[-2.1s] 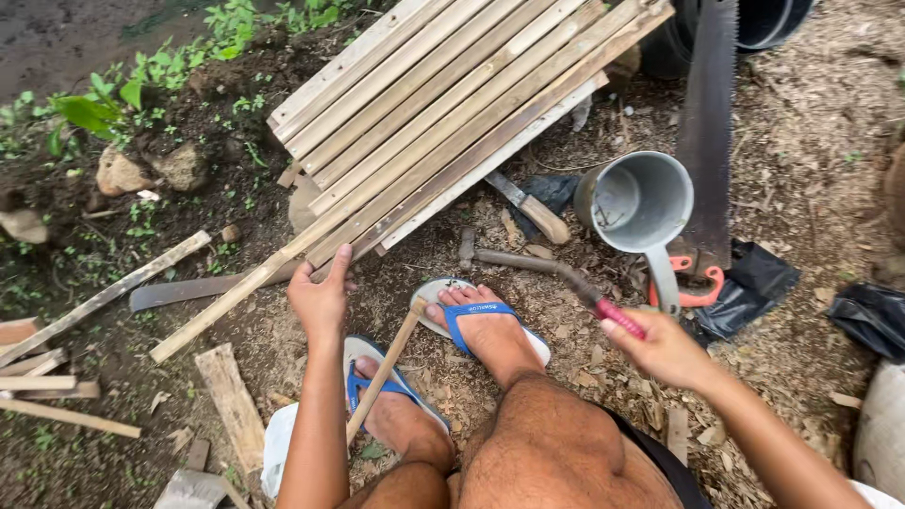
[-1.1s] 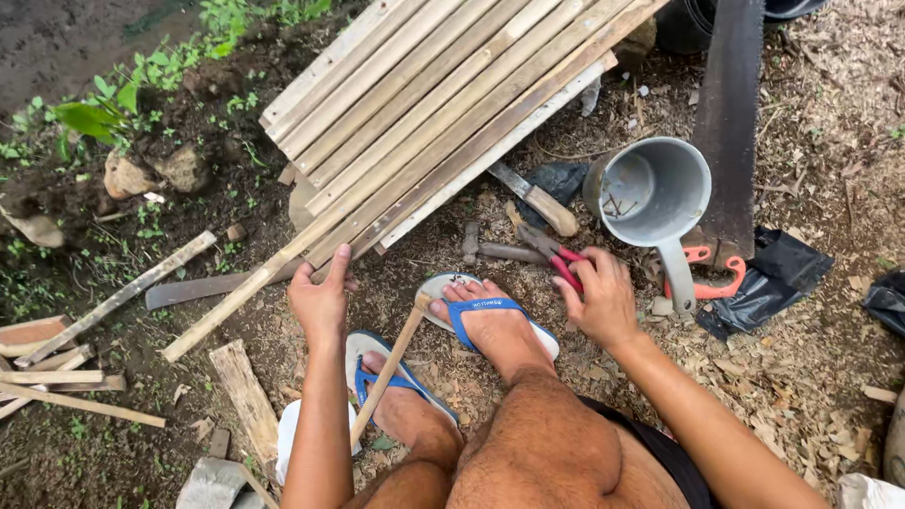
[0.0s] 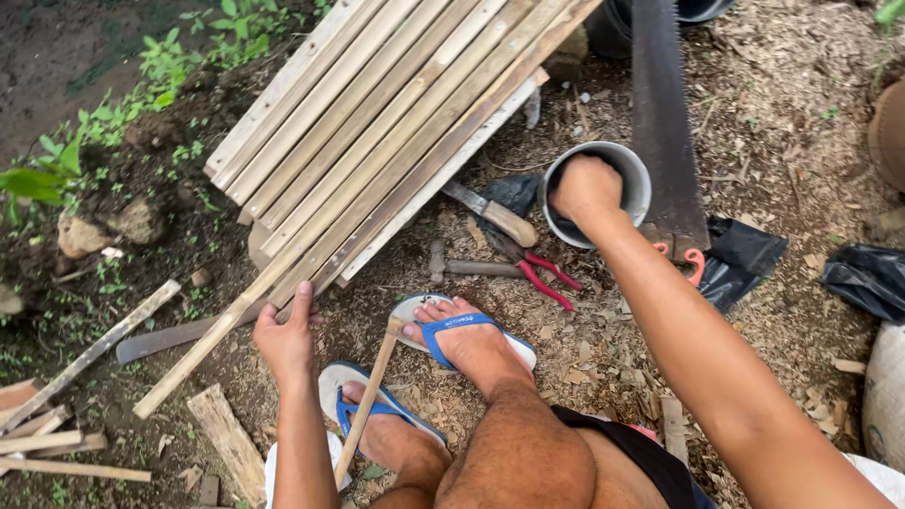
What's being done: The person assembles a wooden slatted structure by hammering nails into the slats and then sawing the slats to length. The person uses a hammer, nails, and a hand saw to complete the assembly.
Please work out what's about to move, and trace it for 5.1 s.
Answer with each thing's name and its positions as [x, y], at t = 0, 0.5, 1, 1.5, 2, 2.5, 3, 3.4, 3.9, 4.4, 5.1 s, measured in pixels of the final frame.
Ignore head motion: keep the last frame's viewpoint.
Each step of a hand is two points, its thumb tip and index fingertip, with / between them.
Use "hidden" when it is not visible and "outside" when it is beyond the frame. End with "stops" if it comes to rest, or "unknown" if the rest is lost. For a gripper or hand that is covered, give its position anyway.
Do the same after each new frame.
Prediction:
red-handled pliers: [526, 264] [526, 264] [526, 264] [526, 264] [526, 264] [526, 264] [516, 268] [526, 267] [448, 298] stops
small hammer: [464, 266] [464, 266] [464, 266] [458, 261] [441, 285] [471, 318] [482, 293] [482, 293] [482, 293] [477, 277] [499, 267]
small nail: hidden hidden [426, 328] [383, 315] [340, 323] [320, 333] [350, 327] [350, 327] [354, 325] [329, 306] [316, 283]
left hand: [305, 284]/[301, 291] [307, 284]/[290, 297] [416, 349]/[414, 331] [387, 324]/[388, 314] [343, 327]/[336, 319] [325, 333]/[322, 330] [351, 331]/[348, 328] [354, 331]/[352, 327] [358, 328]/[354, 322] [333, 310]/[327, 306] [318, 286]/[309, 285]
right hand: [554, 188]/[570, 182] [586, 203]/[601, 195] [445, 329]/[450, 314] [475, 278]/[474, 256] [461, 314]/[465, 297] [482, 336]/[487, 324] [531, 285]/[546, 256] [559, 276]/[562, 270] [495, 321]/[490, 300] [475, 292]/[482, 275] [495, 281]/[498, 264]

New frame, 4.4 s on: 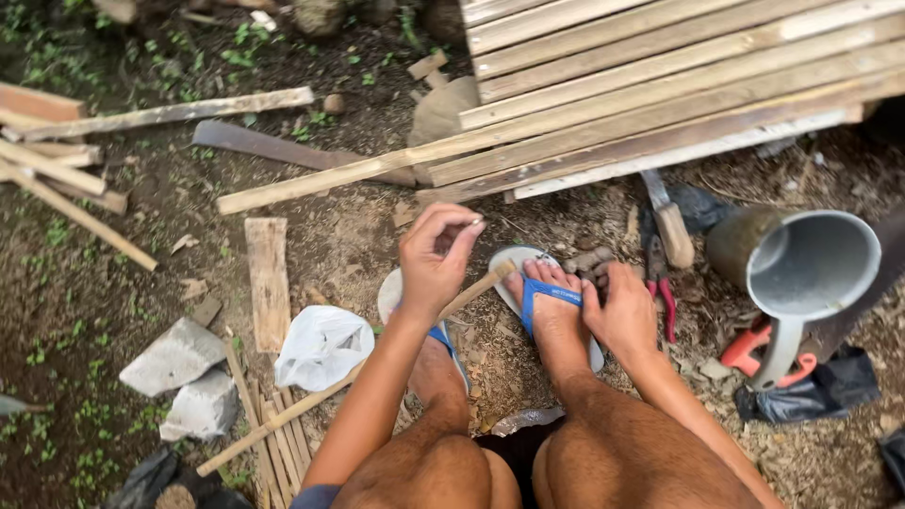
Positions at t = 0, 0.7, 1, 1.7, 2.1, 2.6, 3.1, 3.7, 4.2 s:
small hammer: [594, 270] [607, 271] [632, 247] [602, 134] [600, 132] [598, 137] [573, 177] [535, 192] [605, 194]
small nail: [477, 221] [493, 192] [496, 193] [492, 191] [507, 178] [505, 179] [507, 178] [504, 178] [512, 174]
left hand: [477, 226]/[475, 219] [490, 197]/[489, 191] [494, 197]/[491, 190] [490, 195]/[487, 189] [507, 180]/[506, 172] [505, 183]/[501, 177] [503, 186]/[502, 178] [500, 188]/[501, 182] [462, 184]/[410, 177]
right hand: [587, 284]/[604, 272] [598, 281]/[609, 268] [612, 263]/[621, 244] [570, 160]/[590, 143] [568, 160]/[591, 143] [569, 165]/[592, 150] [572, 197]/[574, 177] [550, 219]/[550, 188] [598, 225]/[599, 200]

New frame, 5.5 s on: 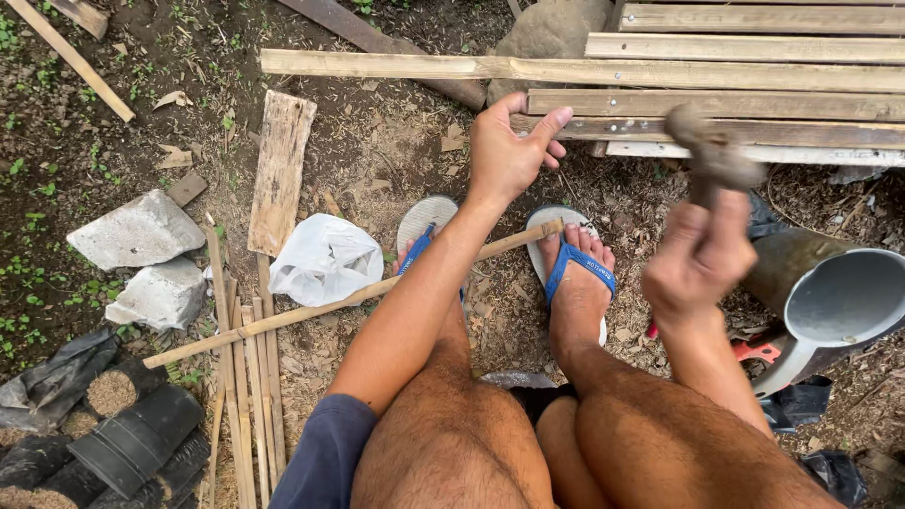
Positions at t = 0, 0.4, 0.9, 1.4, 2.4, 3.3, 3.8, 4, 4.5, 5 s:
small hammer: [708, 173] [659, 155] [690, 149] [645, 153] [631, 161] [672, 162] [677, 283] [662, 283] stops
wooden slatted panel: [764, 64] [764, 64] [764, 64] [764, 64] [764, 64] [764, 64] [764, 64] [823, 37] [768, 32] outside
left hand: [568, 111]/[558, 112] [568, 110]/[558, 113] [570, 109]/[559, 112] [569, 109]/[558, 112] [568, 108]/[557, 113] [566, 103]/[551, 102] [573, 110]/[522, 46] [624, 95]/[586, 7] [623, 75]/[549, 79] [341, 105]/[299, 132]
right hand: [689, 197]/[696, 168] [679, 193]/[689, 160] [681, 183]/[692, 148] [672, 197]/[683, 165] [659, 200]/[671, 169] [638, 181]/[653, 140] [654, 291]/[674, 266] [675, 250]/[695, 227] [782, 141]/[741, 134] [697, 98]/[682, 67]

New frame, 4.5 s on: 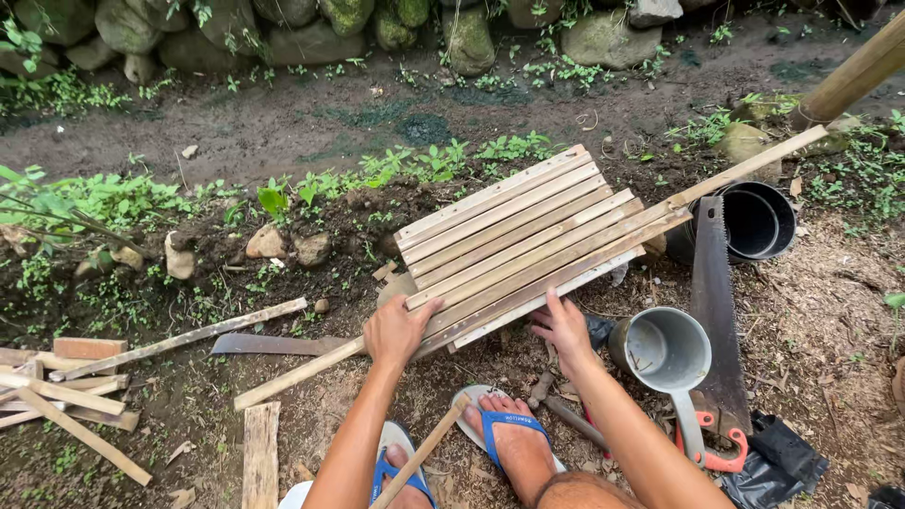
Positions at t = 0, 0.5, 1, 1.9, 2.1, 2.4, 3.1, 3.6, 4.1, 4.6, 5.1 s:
wooden slatted panel: [512, 247] [381, 286] [334, 343] [334, 344] [322, 334] stops
hand saw with orange handle: [714, 318] [714, 318] [714, 318] [714, 318] hidden hidden hidden [707, 310] [543, 255] [471, 275] [470, 270]
long bamboo strip: [410, 467] [410, 467] [410, 467] [410, 467] [410, 467] outside outside outside outside outside outside
left hand: [441, 303]/[409, 322] [286, 397]/[264, 427] [258, 463]/[243, 491] [352, 422]/[291, 400] [348, 444]/[283, 430] [391, 471]/[374, 455] [341, 498]/[338, 497] [359, 490]/[356, 490] outside [401, 329]/[336, 290] [405, 331]/[344, 301]
right hand: [552, 289]/[543, 293] [476, 297]/[471, 284] [410, 332]/[430, 327] [679, 405]/[705, 414] [580, 342]/[599, 338] [547, 327]/[559, 313] [591, 348]/[591, 323] [636, 362]/[629, 327] [635, 366]/[629, 317] [530, 348]/[531, 327] [499, 347]/[497, 344]

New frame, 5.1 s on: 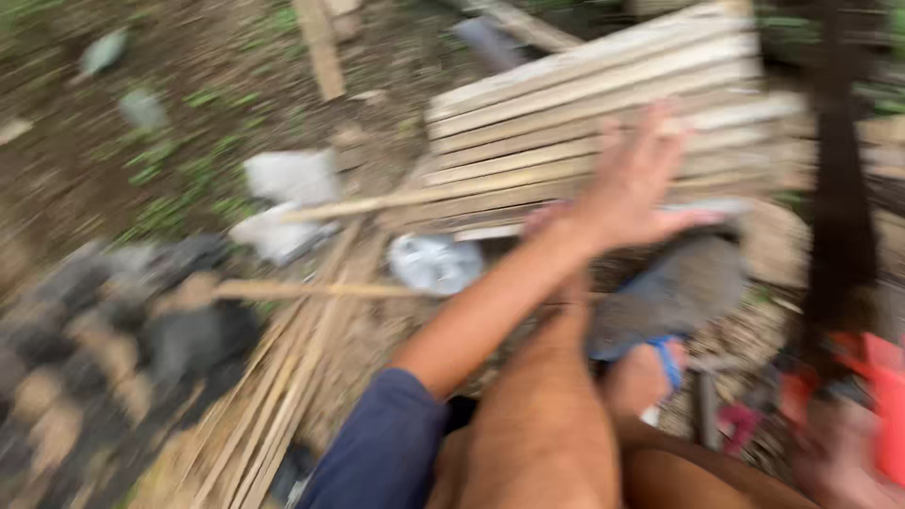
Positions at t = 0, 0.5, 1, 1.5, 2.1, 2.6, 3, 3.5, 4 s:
hand saw with orange handle: [841, 226] hidden hidden hidden [890, 372] [835, 239] [811, 226] [804, 230] [790, 249]
long bamboo strip: [396, 290] [380, 297] [385, 307] [348, 288] [268, 443] [310, 400] [353, 357] stops
left hand: [704, 221]/[684, 123] [463, 315]/[463, 293] [453, 305]/[457, 290] [464, 313]/[463, 301] [309, 404]/[297, 402] [569, 253]/[551, 198] [746, 237]/[719, 88] [732, 231]/[720, 96] [693, 9]/outside
right hand: [834, 363]/[821, 350] [571, 209]/[526, 175] [515, 340]/[506, 258] [522, 371]/[505, 267] [635, 291]/[648, 259] [845, 411]/[873, 394] [814, 398]/[826, 402] [804, 407]/[835, 406] [799, 422]/[802, 408]

